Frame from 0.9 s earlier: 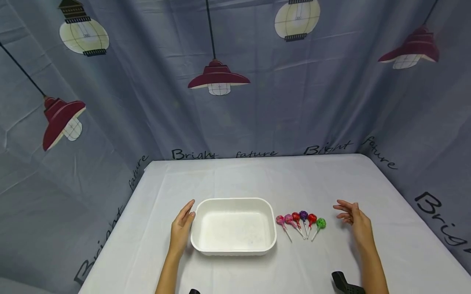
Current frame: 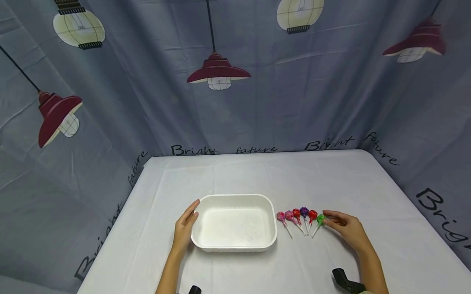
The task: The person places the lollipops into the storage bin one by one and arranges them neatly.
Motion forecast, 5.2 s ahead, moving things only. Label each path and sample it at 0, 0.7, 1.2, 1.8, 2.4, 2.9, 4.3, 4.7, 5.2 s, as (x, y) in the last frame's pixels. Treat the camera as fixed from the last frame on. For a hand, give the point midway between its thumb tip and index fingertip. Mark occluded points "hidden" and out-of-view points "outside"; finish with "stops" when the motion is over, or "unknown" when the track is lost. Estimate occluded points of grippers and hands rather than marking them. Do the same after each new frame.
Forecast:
green lollipop: (320, 220) (321, 221) (322, 222) (320, 222) (308, 216) (292, 205) (238, 200) (224, 202) (212, 208)
right hand: (329, 215) (328, 217) (328, 219) (326, 219) (315, 213) (299, 202) (244, 197) (229, 200) (217, 206)

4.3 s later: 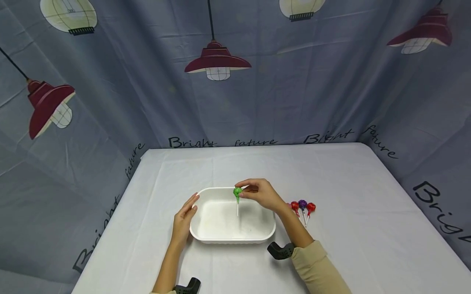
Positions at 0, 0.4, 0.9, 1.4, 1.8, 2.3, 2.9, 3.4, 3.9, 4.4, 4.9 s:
green lollipop: (238, 194) (223, 196) (211, 202) (207, 208) stops
right hand: (244, 191) (228, 194) (216, 200) (212, 206) (212, 208) (212, 208) (212, 207) (215, 196) (257, 177) (308, 183) (322, 195)

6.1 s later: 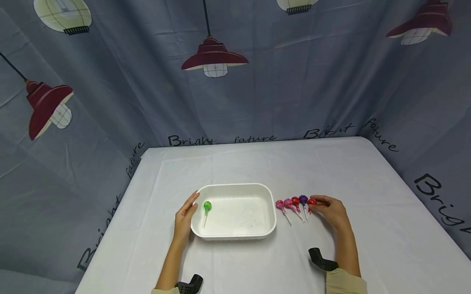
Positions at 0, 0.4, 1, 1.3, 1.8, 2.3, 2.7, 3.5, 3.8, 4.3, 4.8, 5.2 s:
red lollipop: (312, 204) (313, 205) (308, 200) (301, 194) (271, 183) (241, 187) (220, 195) (216, 203) stops
right hand: (316, 201) (316, 203) (313, 197) (305, 192) (276, 181) (246, 185) (225, 194) (220, 201) stops

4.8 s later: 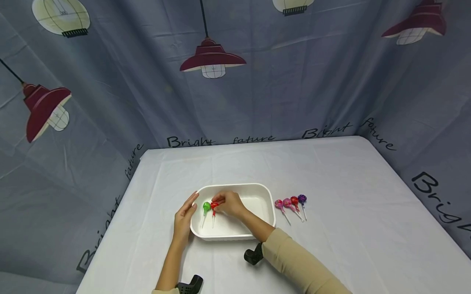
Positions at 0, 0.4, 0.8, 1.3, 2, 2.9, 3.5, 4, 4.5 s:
right hand: (219, 206) (220, 204) (222, 200) (229, 200) (287, 177) (306, 192) (305, 197) stops

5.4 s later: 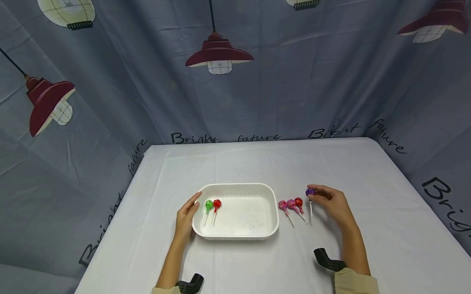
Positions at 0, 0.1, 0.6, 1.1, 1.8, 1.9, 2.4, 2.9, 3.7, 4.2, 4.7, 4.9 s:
purple lollipop: (310, 194) (309, 192) (299, 185) (276, 182) (247, 188) (245, 188) (234, 193) (228, 197) (228, 201) stops
right hand: (315, 191) (315, 189) (305, 183) (282, 181) (251, 186) (249, 187) (238, 192) (231, 195) (232, 200) stops

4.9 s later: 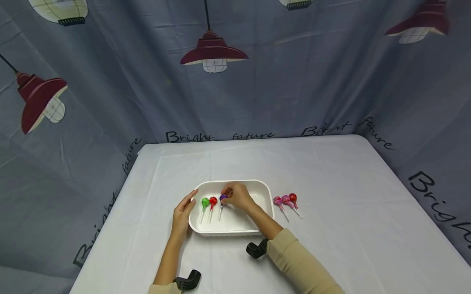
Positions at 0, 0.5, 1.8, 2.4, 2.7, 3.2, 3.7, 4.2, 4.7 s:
right hand: (227, 199) (226, 200) (226, 201) (227, 200) (227, 199) (238, 188) (281, 174) (300, 184) (297, 195)

